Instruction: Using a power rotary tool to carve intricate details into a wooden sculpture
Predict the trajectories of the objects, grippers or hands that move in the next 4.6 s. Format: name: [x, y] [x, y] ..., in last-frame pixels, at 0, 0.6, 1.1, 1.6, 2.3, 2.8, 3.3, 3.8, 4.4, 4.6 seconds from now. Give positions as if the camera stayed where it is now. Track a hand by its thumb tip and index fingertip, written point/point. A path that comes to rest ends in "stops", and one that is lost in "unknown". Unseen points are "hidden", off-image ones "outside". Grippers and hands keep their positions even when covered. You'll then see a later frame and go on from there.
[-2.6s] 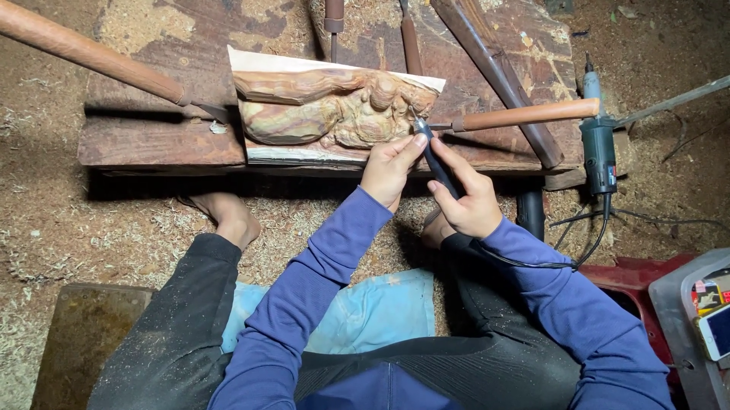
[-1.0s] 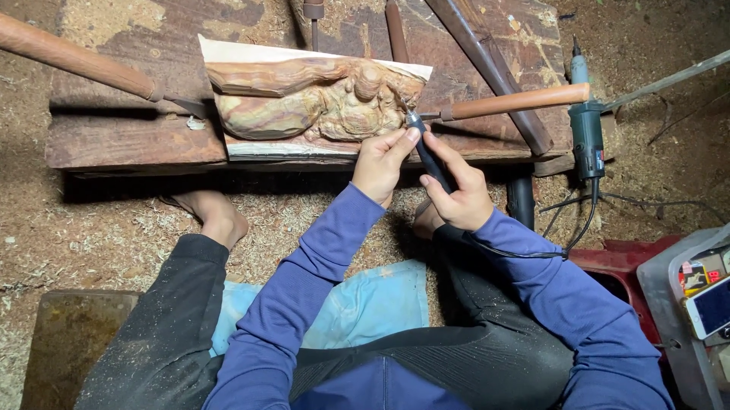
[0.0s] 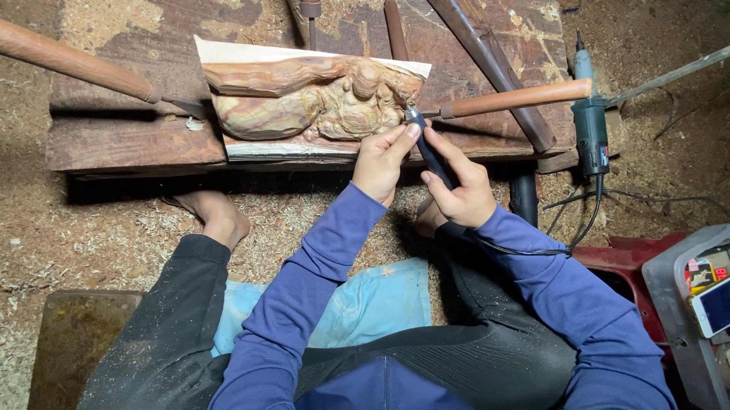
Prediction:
black pen-style rotary carving tool: [429, 151] [431, 150] [424, 150] [405, 155] [413, 172] [404, 170] [396, 170] [360, 148] [382, 143] [382, 144]
left hand: [417, 127]/[425, 123] [420, 125]/[428, 122] [413, 124]/[420, 118] [382, 133]/[389, 129] [405, 162]/[421, 151] [398, 160]/[413, 149] [391, 160]/[407, 150] [359, 130]/[367, 120] [376, 127]/[385, 129] [379, 126]/[386, 133]
right hand: [424, 173]/[427, 132] [428, 171]/[431, 130] [420, 171]/[420, 130] [416, 177]/[408, 143] [410, 205]/[419, 162] [399, 205]/[409, 161] [390, 202]/[403, 159] [343, 175]/[371, 131] [368, 160]/[392, 125] [369, 162]/[390, 126]

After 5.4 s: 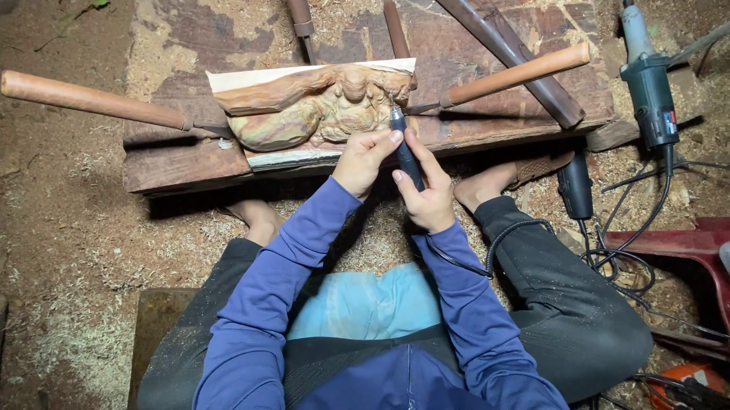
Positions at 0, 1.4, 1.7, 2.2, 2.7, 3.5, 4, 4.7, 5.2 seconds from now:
black pen-style rotary carving tool: [405, 151] [403, 150] [403, 149] [404, 149] [404, 148] [416, 133] [414, 112] [410, 141] [408, 141]
left hand: [399, 133]/[409, 141] [393, 133]/[404, 134] [393, 133]/[403, 134] [394, 134]/[405, 137] [393, 131]/[405, 134] [412, 111]/[416, 120] [406, 92]/[408, 101] [415, 121]/[418, 124] [415, 123]/[417, 128]
right hand: [395, 171]/[408, 133] [394, 170]/[404, 132] [393, 170]/[404, 131] [395, 170]/[406, 132] [395, 169]/[404, 132] [412, 162]/[414, 104] [414, 137]/[400, 82] [402, 164]/[416, 116] [399, 164]/[415, 116]

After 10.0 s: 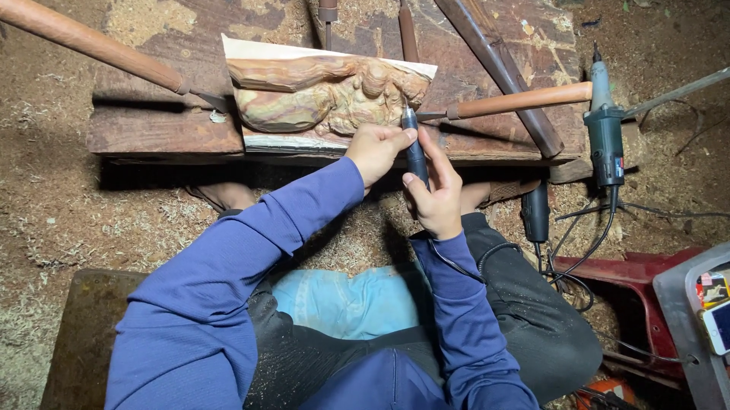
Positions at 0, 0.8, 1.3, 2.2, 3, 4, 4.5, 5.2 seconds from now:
black pen-style rotary carving tool: [414, 153] [417, 157] [416, 157] [411, 154] [410, 152] [406, 167] [401, 146] [402, 170]
left hand: [416, 131]/[414, 133] [415, 140]/[417, 148] [415, 140]/[416, 146] [418, 135]/[414, 138] [415, 131]/[414, 136] [405, 151]/[405, 159] [404, 128]/[403, 133] [405, 159]/[406, 164]
right hand: [406, 174]/[425, 131] [407, 179]/[425, 138] [406, 178]/[428, 136] [400, 177]/[416, 133] [397, 175]/[412, 131] [394, 189]/[415, 148] [388, 170]/[407, 127] [392, 195]/[416, 153]

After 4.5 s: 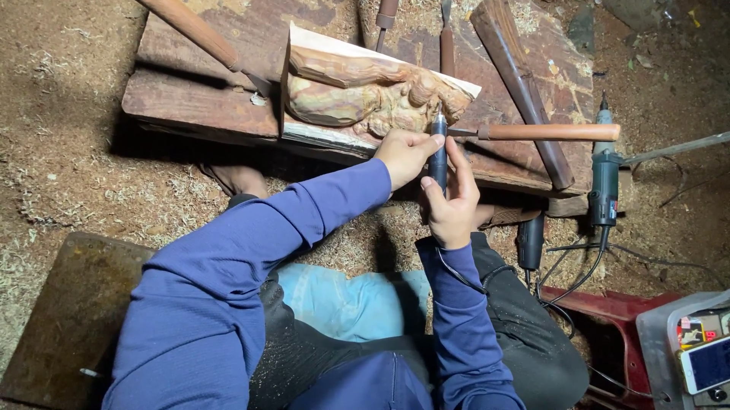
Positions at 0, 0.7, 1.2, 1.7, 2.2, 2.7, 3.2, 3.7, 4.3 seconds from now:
black pen-style rotary carving tool: [438, 158] [434, 181] [409, 193] [408, 173] [414, 171] [421, 169] [425, 172] [435, 182] [421, 172]
left hand: [443, 141]/[438, 146] [439, 171]/[437, 176] [411, 174]/[411, 179] [408, 149]/[408, 158] [413, 145]/[412, 150] [421, 148]/[419, 154] [424, 154]/[423, 162] [442, 168]/[442, 169] [421, 154]/[422, 159]
right hand: [424, 178]/[451, 141] [422, 203]/[453, 168] [399, 214]/[424, 179] [400, 193]/[422, 151] [409, 194]/[426, 146] [417, 191]/[431, 147] [421, 194]/[438, 151] [422, 203]/[456, 166] [413, 192]/[441, 153]

